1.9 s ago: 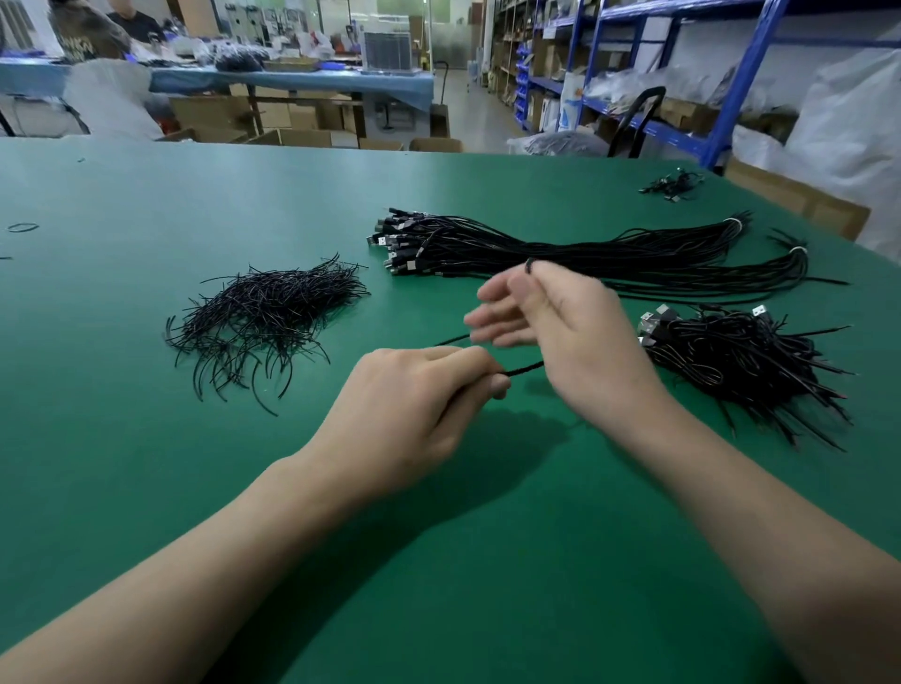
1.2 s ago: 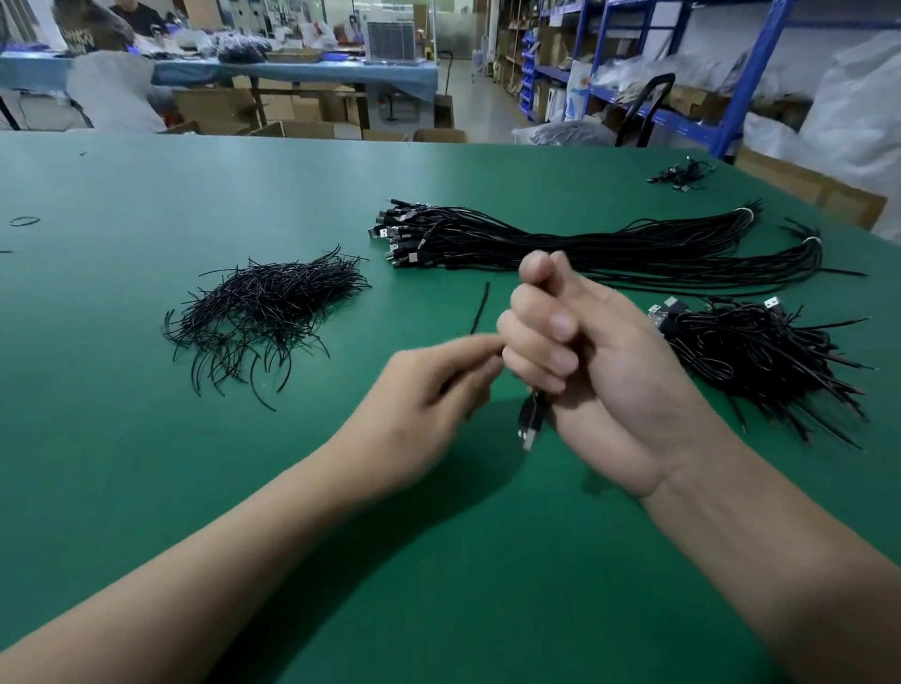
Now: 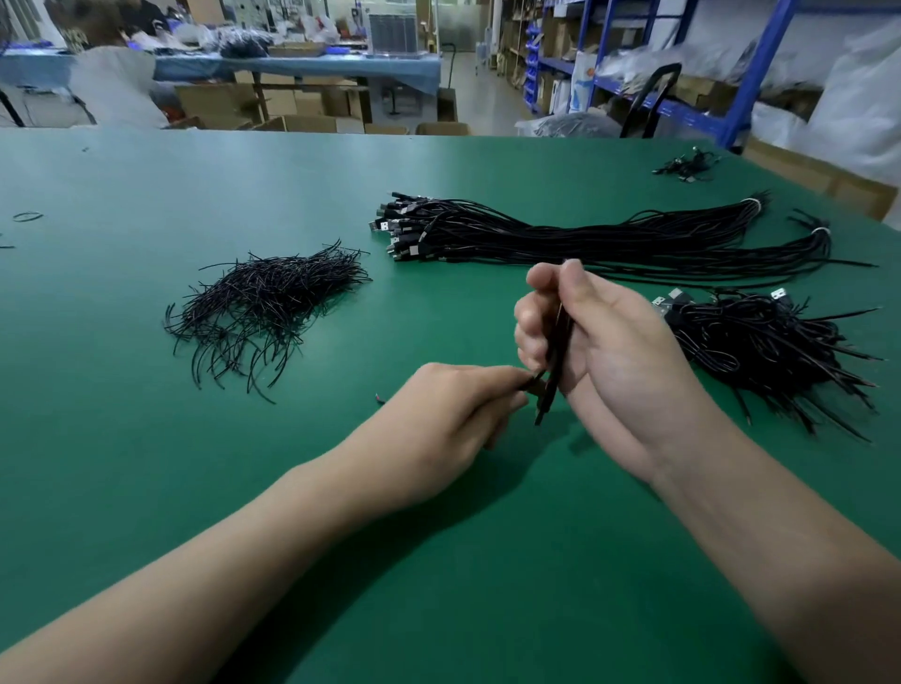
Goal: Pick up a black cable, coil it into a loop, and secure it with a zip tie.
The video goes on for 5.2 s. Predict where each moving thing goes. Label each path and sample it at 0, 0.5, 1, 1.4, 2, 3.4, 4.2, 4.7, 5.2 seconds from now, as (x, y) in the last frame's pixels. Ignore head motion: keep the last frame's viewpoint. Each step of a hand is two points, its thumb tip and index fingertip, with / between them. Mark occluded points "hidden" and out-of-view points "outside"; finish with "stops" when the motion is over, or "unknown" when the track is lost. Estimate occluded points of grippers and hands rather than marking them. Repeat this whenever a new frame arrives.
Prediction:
black USB cable: (555, 353) (505, 343) (489, 395) (493, 397) (478, 309) (495, 331) (486, 346) (509, 330) (512, 331)
left hand: (517, 392)/(510, 418) (500, 363)/(474, 368) (496, 401)/(504, 383) (494, 383)/(485, 385) (444, 305)/(438, 312) (504, 331)/(520, 326) (481, 322)/(504, 322) (267, 311)/(293, 305) (280, 314)/(290, 314)
right hand: (562, 265)/(526, 290) (498, 339)/(523, 394) (493, 405)/(486, 455) (493, 392)/(497, 421) (502, 322)/(465, 369) (472, 362)/(450, 374) (493, 334)/(492, 384) (527, 329)/(523, 378) (525, 334)/(521, 378)

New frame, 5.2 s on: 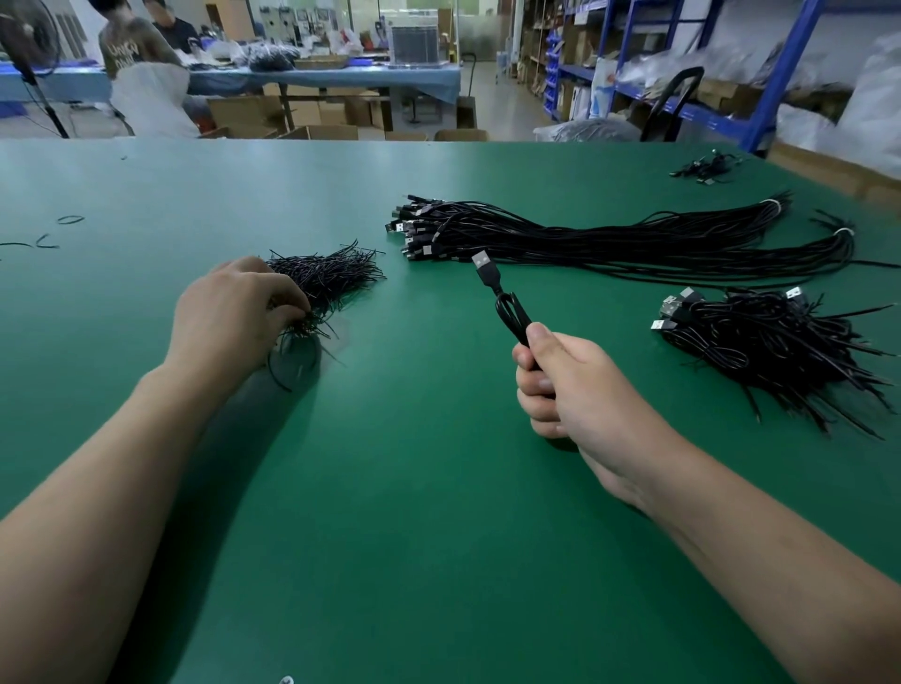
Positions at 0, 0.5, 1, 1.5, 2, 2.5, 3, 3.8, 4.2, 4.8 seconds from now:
black USB cable: (517, 323) (509, 328) (508, 326) (514, 329) (497, 339) (498, 361) (499, 365) (481, 342) (489, 329) (485, 357)
thin black twist tie: hidden (303, 288) (321, 212) (512, 327) (515, 336) (505, 359) (501, 365) (499, 354) (503, 345) (499, 387)
left hand: (297, 308)/(307, 308) (301, 290)/(307, 284) (318, 248)/(317, 246) (497, 356)/(507, 325) (493, 373)/(521, 325) (501, 370)/(509, 335) (494, 365)/(503, 356) (492, 366)/(472, 316) (487, 357)/(486, 352) (505, 377)/(497, 392)
right hand: (530, 326)/(524, 368) (518, 334)/(513, 373) (518, 329)/(514, 372) (523, 327)/(517, 371) (507, 352)/(514, 391) (502, 369)/(513, 401) (510, 347)/(505, 399) (506, 336)/(515, 384) (511, 324)/(515, 376) (492, 352)/(505, 364)

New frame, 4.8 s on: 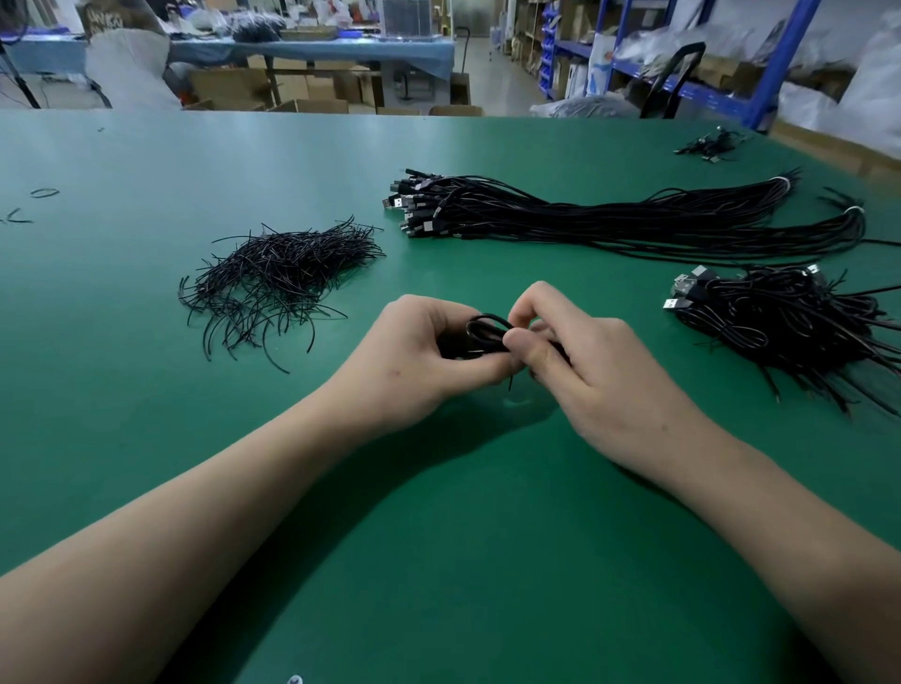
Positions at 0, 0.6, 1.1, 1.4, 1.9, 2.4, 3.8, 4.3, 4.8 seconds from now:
black USB cable: (500, 336) (565, 287) (523, 302) (517, 301) (508, 316) (523, 335) (508, 344) (532, 338) (516, 275)
thin black twist tie: (514, 367) (559, 302) (537, 328) (521, 322) (513, 337) (515, 342) (496, 328) (515, 335) (501, 262)
left hand: (520, 357)/(512, 372) (518, 328)/(540, 318) (522, 334)/(523, 347) (515, 333)/(511, 342) (513, 346)/(504, 349) (514, 332)/(503, 346) (480, 328)/(483, 330) (505, 359)/(502, 362) (483, 278)/(481, 292)
right hand: (508, 329)/(521, 343) (579, 266)/(559, 291) (530, 292)/(545, 321) (524, 305)/(525, 320) (516, 333)/(494, 333) (521, 326)/(506, 334) (494, 335)/(500, 325) (509, 335)/(526, 329) (544, 286)/(504, 349)

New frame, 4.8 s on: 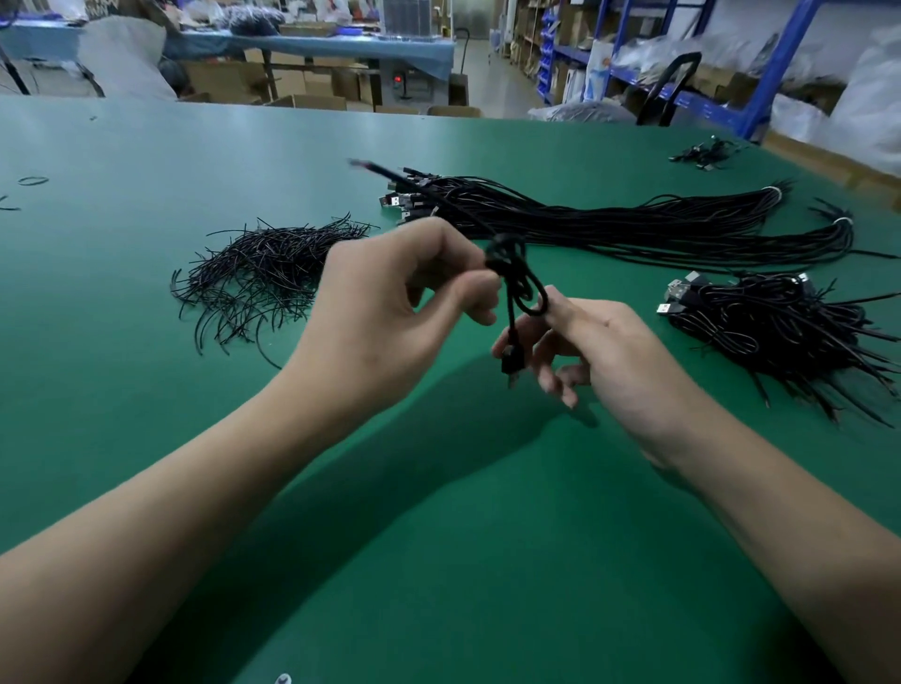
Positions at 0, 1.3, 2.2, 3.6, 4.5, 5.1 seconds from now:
black USB cable: (514, 275) (499, 306) (519, 353) (773, 281) hidden hidden
thin black twist tie: (498, 262) (496, 323) (511, 359) hidden hidden hidden
left hand: (480, 278)/(478, 291) (479, 337)/(488, 346) (512, 395)/(499, 400) (496, 304)/(509, 333) (523, 221)/(524, 206) (559, 184)/(556, 184)
right hand: (541, 287)/(499, 348) (531, 329)/(479, 338) (494, 359)/(520, 362) (733, 263)/(799, 246) (591, 247)/(603, 216) (534, 238)/(588, 198)

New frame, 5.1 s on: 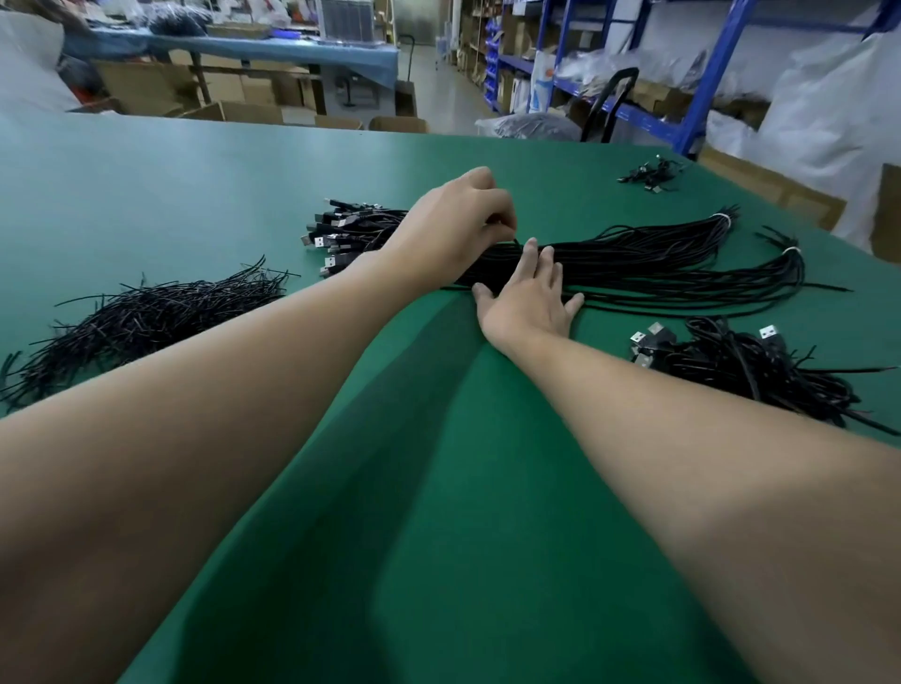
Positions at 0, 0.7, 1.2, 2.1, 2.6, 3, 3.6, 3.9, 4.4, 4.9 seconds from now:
black USB cable: (515, 241) (464, 203) (399, 195) (408, 465) (400, 425) (416, 466) (481, 449) (432, 425) (497, 507) (489, 386)
left hand: (505, 228)/(502, 226) (478, 163)/(445, 166) (365, 204)/(403, 225) (413, 386)/(425, 407) (358, 395)/(379, 330) (383, 421)/(412, 396) (437, 474)/(449, 470) (412, 426)/(364, 443) (431, 440)/(470, 445) (458, 458)/(419, 484)
right hand: (481, 282)/(539, 236) (486, 278)/(533, 246) (519, 258)/(465, 285) (347, 504)/(392, 629) (430, 452)/(505, 566) (426, 483)/(499, 592) (487, 309)/(447, 368) (419, 384)/(423, 467) (485, 343)/(463, 403) (461, 385)/(445, 428)

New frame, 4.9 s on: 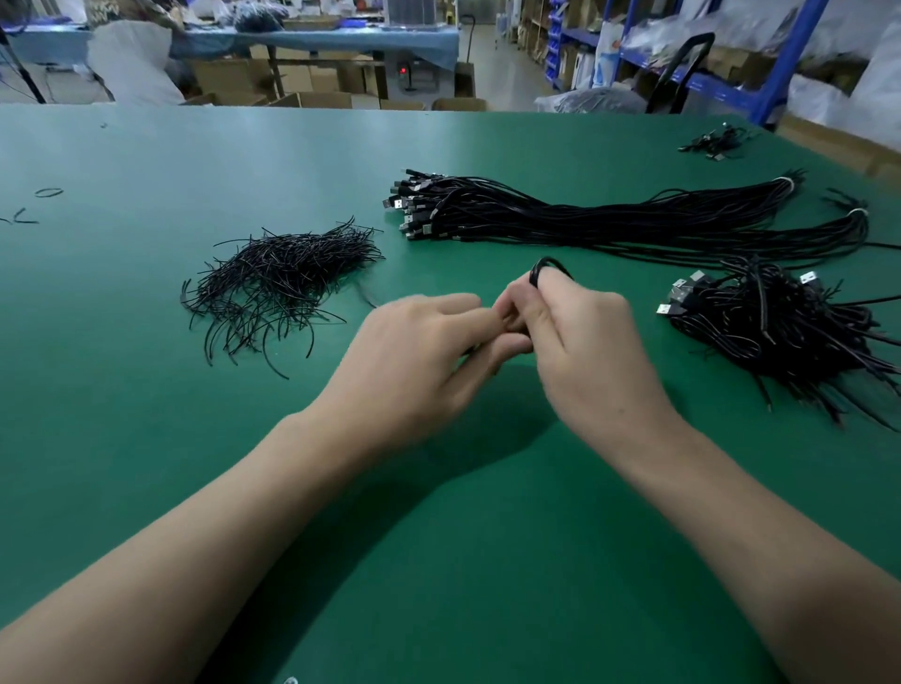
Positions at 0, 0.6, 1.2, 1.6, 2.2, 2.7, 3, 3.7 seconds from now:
black USB cable: (542, 282) (503, 305) (531, 312) (503, 374) (503, 378) (464, 287) (520, 313) (542, 316)
left hand: (517, 326)/(487, 354) (486, 282)/(491, 309) (509, 329)/(471, 341) (503, 367)/(492, 331) (494, 358)/(476, 372) (447, 271)/(450, 293) (515, 322)/(509, 323) (537, 347)/(509, 365)
right hand: (521, 281)/(507, 320) (527, 283)/(527, 316) (522, 304)/(520, 354) (495, 364)/(499, 410) (501, 352)/(505, 365) (546, 285)/(516, 331) (549, 284)/(484, 322) (524, 304)/(507, 346)

